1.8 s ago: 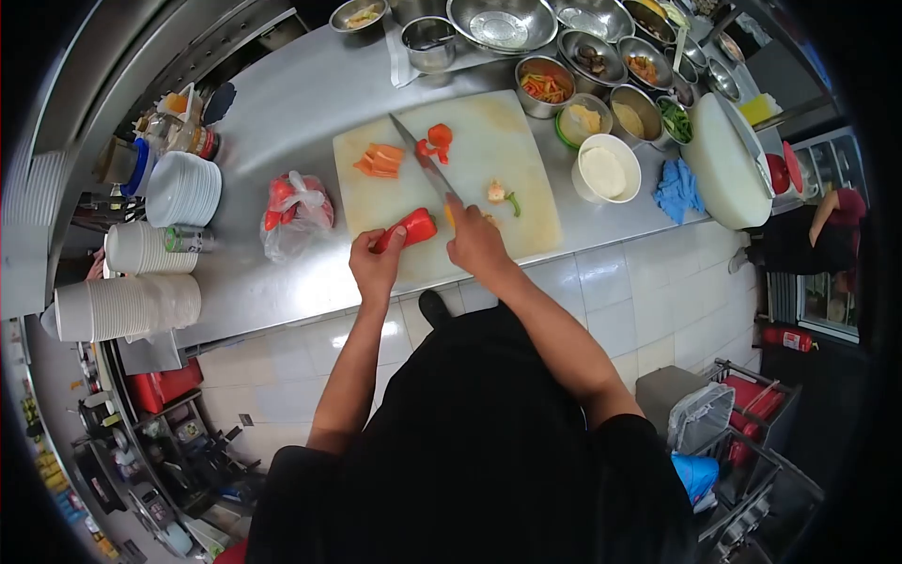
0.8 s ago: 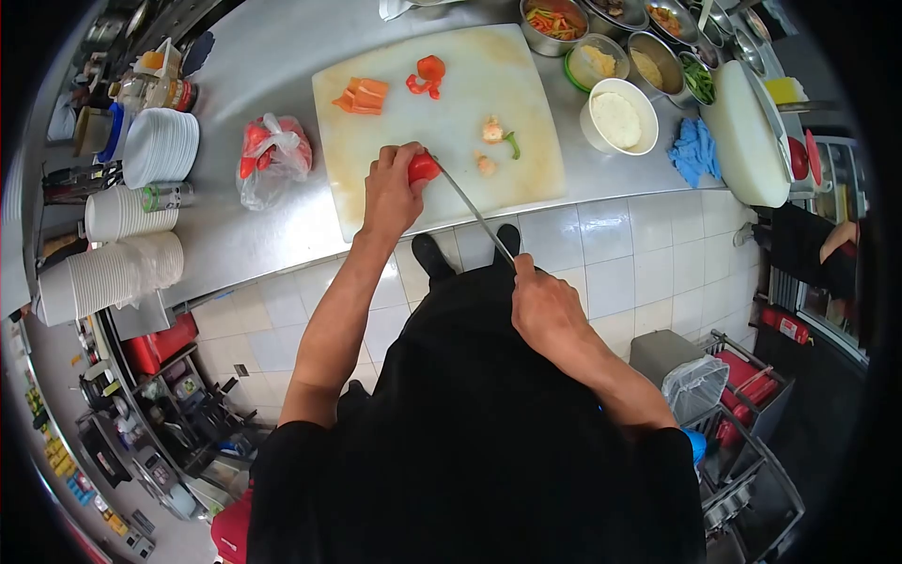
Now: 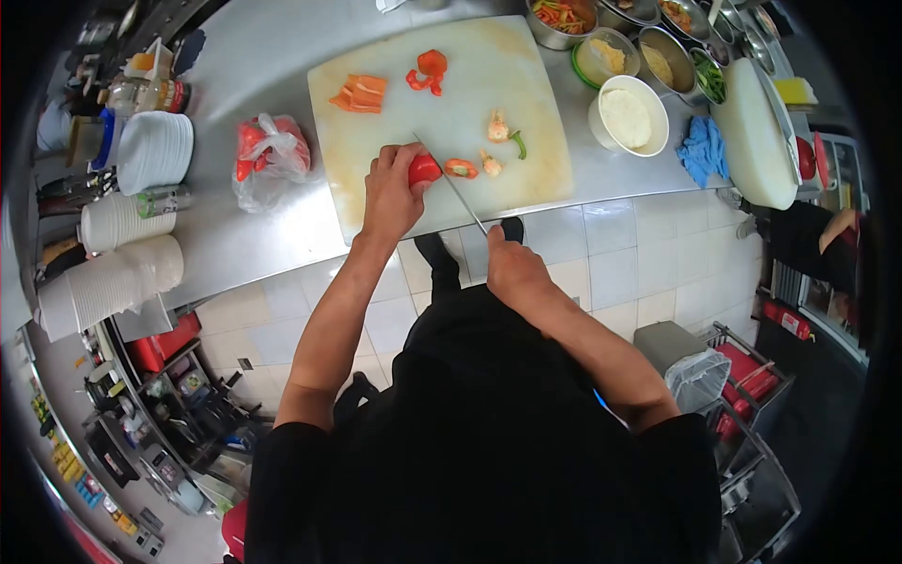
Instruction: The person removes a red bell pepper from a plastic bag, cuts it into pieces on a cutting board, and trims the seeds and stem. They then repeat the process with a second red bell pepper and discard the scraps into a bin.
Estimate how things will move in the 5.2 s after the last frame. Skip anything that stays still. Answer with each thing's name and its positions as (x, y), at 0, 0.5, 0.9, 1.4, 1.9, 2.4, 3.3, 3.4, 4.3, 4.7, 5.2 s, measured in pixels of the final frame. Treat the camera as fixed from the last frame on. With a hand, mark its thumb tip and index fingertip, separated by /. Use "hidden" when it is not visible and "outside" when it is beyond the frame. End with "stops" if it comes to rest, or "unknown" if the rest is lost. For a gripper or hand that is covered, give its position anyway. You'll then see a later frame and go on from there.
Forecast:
chef's knife with yellow handle: (476, 219) (488, 209) (464, 245) (457, 243) (448, 217) (447, 236) (451, 225) (455, 229) (457, 231) (455, 227) (449, 231)
red bell pepper: (421, 169) (392, 173) (390, 173) (391, 172) (398, 167) (380, 183) (359, 191) stops
left hand: (425, 179)/(422, 144) (392, 190)/(369, 155) (387, 192)/(365, 166) (385, 187)/(373, 163) (385, 194)/(367, 162) (381, 199)/(359, 173) (357, 194)/(348, 163) (362, 196)/(353, 163) (352, 202)/(352, 168) (349, 204)/(350, 161) (350, 204)/(363, 164)
right hand: (500, 255)/(500, 232) (506, 244)/(516, 239) (493, 277)/(504, 273) (490, 281)/(497, 270) (471, 243)/(479, 229) (478, 266)/(491, 260) (483, 246)/(493, 239) (488, 250)/(499, 245) (491, 251)/(501, 244) (490, 246)/(499, 243) (481, 246)/(489, 239)

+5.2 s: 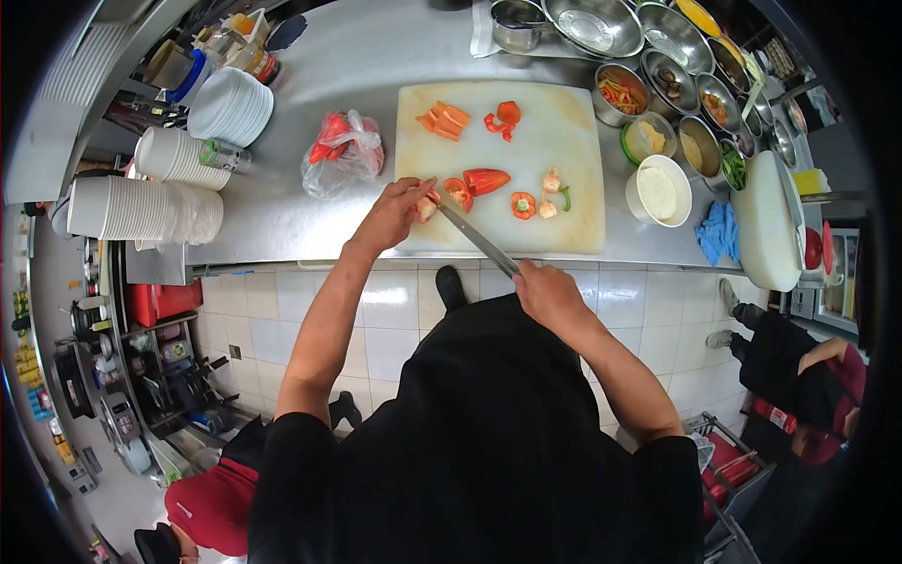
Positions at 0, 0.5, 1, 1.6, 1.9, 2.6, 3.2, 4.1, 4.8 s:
chef's knife with yellow handle: (496, 255) (502, 274) (500, 276) (513, 271) (521, 282) (468, 260) (511, 255) (516, 274) (497, 271)
red bell pepper: (426, 206) (428, 202) (425, 198) (432, 205) (433, 192) (463, 192) (438, 187) (447, 197) (445, 197)
left hand: (412, 211)/(436, 179) (421, 216)/(432, 175) (433, 216)/(420, 176) (423, 205)/(409, 193) (418, 199)/(428, 173) (457, 182)/(469, 167) (423, 193)/(435, 170) (437, 215)/(452, 178) (435, 217)/(449, 183)
right hand: (521, 274)/(528, 270) (511, 278)/(515, 293) (507, 277)/(508, 293) (529, 280)/(527, 299) (535, 291)/(536, 309) (481, 274)/(486, 274) (532, 279)/(540, 280) (528, 281)/(533, 298) (505, 269)/(510, 288)

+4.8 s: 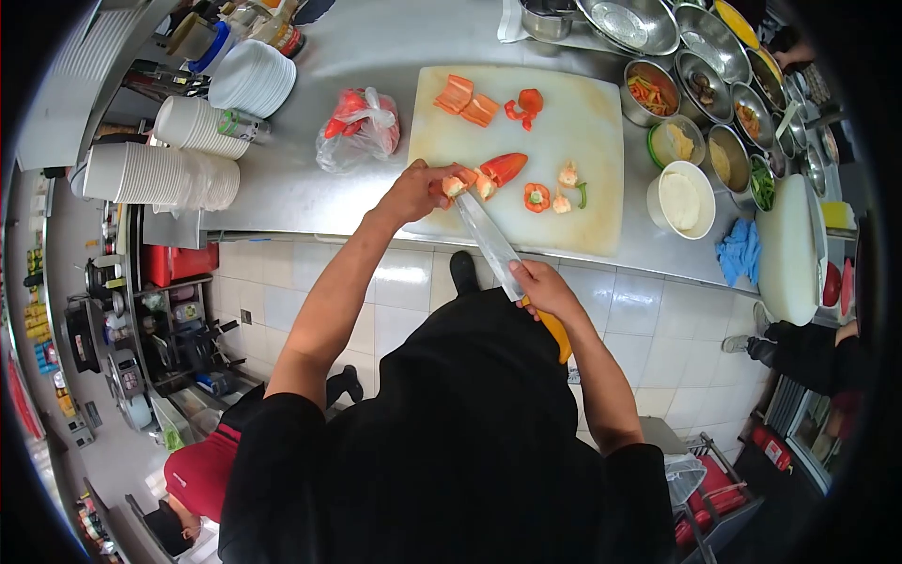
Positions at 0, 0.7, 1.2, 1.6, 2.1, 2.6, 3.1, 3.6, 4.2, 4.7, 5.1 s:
chef's knife with yellow handle: (503, 262) (506, 250) (535, 266) (511, 274) (510, 258) (486, 246) (526, 236) (531, 254) (529, 266) (495, 215) (536, 287)
red bell pepper: (457, 182) (455, 183) (452, 163) (443, 159) (429, 145) (509, 166) (448, 168) (472, 180) (475, 181) (473, 178) (459, 181)
left hand: (444, 201)/(462, 168) (442, 205)/(459, 167) (445, 171)/(432, 163) (433, 158)/(428, 152) (416, 142)/(414, 141) (517, 181)/(502, 147) (459, 182)/(441, 156) (475, 195)/(476, 172) (480, 188)/(473, 169) (472, 193)/(464, 173) (448, 179)/(433, 168)
right hand: (511, 261)/(514, 282) (512, 243)/(519, 262) (541, 277)/(542, 294) (521, 282)/(528, 293) (522, 272)/(535, 281) (498, 264)/(508, 259) (538, 262)/(548, 262) (543, 280)/(552, 279) (539, 295)/(548, 296) (506, 238)/(511, 231) (547, 311)/(559, 319)

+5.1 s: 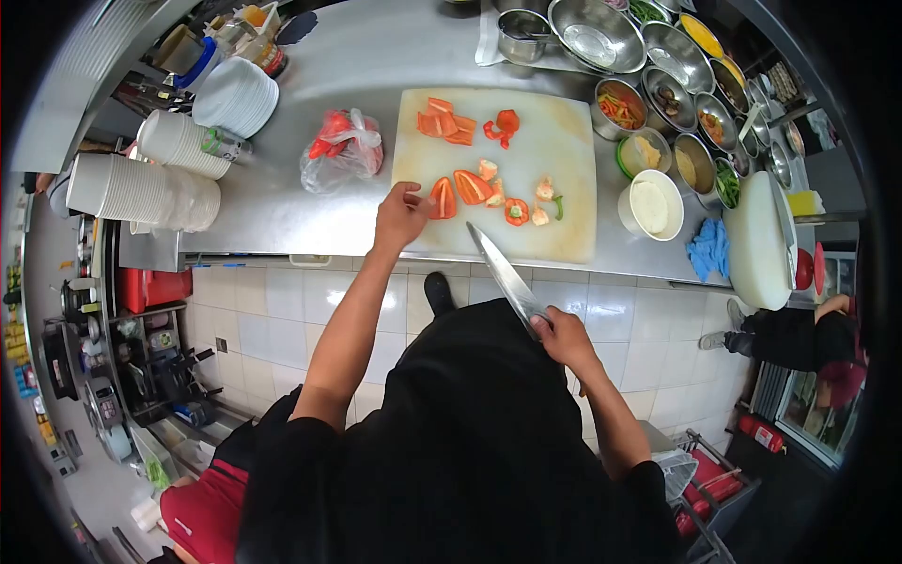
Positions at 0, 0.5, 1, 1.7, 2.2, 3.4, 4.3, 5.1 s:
chef's knife with yellow handle: (520, 296) (505, 263) (503, 265) (526, 290) (557, 292) (533, 248) (546, 276) (610, 186)
red bell pepper: (443, 199) (440, 200) (442, 199) (445, 199) (457, 139) (444, 185) (505, 134) (516, 136)
left hand: (432, 196)/(417, 187) (438, 184)/(435, 183) (438, 183)/(434, 184) (444, 184)/(433, 179) (458, 139)/(449, 117) (439, 173)/(446, 164) (488, 126)/(486, 115) (521, 210)/(523, 197)
right hand: (532, 318)/(544, 325) (504, 271)/(518, 283) (506, 274)/(521, 283) (531, 297)/(545, 315) (552, 308)/(563, 313) (546, 265)/(554, 270) (551, 294)/(559, 299) (565, 221)/(583, 195)

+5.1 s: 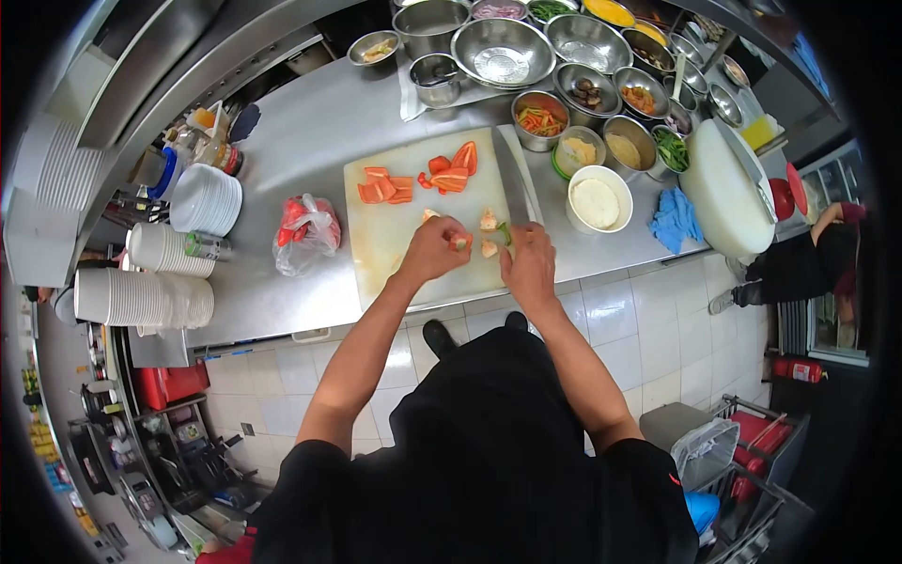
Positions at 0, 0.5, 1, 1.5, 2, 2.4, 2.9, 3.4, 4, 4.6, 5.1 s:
chef's knife with yellow handle: (519, 206) (507, 203) (507, 203) (507, 203) (507, 203) (508, 207) (519, 277) (523, 311) (705, 489) (702, 535) (692, 472)
red pepper top with green stem: (459, 241) (453, 246) (457, 255) (466, 223) hidden hidden hidden hidden hidden hidden hidden
pepper core and stem scraps: (490, 231) (490, 231) (490, 231) (490, 231) (490, 231) (490, 231) (506, 232) (529, 244) (752, 454) hidden hidden
left hand: (464, 248)/(464, 235) (446, 237)/(446, 232) (449, 245)/(448, 239) (462, 217)/(467, 209) (396, 215)/(391, 200) (474, 266)/(444, 199) (528, 252)/(515, 221) (537, 246)/(540, 229) (750, 454)/(758, 448) (721, 470)/(731, 457) (538, 374)/(525, 354)
right hand: (509, 245)/(517, 216) (455, 249)/(455, 243) (459, 250)/(466, 244) (491, 218)/(495, 210) (485, 226)/(483, 218) (518, 268)/(538, 225) (524, 326)/(520, 318) (510, 340)/(519, 321) (674, 496)/(675, 491) (688, 536)/(689, 537) (686, 466)/(690, 465)

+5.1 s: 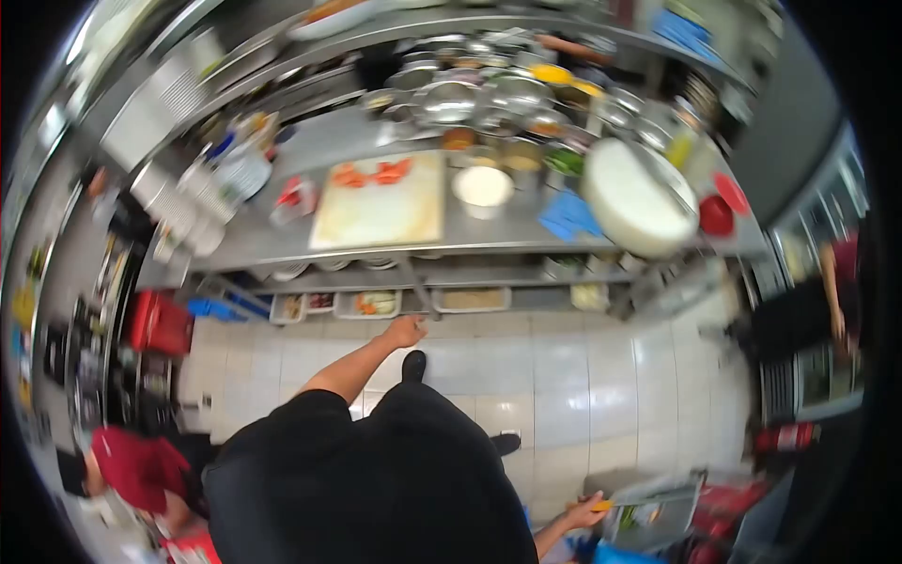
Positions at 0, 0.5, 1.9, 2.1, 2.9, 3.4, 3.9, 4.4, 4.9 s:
chef's knife with yellow handle: (615, 502) (459, 315) (389, 214) (389, 214) (389, 214) (394, 219) (435, 257) (414, 246) (406, 245)
red bell pepper: hidden hidden (293, 205) (298, 209) (274, 229) (319, 194) (367, 201) (376, 206) (376, 205)
left hand: (427, 331)/(422, 316) (290, 206)/(290, 204) (297, 203)/(292, 209) (296, 208)/(298, 216) (263, 223)/(277, 224) (310, 193)/(327, 190) (372, 199)/(375, 197) (382, 213)/(379, 194) (381, 212)/(379, 194)
right hand: (605, 491)/(613, 495) (425, 304)/(450, 287) (306, 205)/(311, 205) (302, 202)/(306, 199) (312, 193)/(318, 183) (396, 222)/(398, 202) (436, 256)/(444, 252) (410, 239)/(416, 240) (405, 238)/(406, 237)

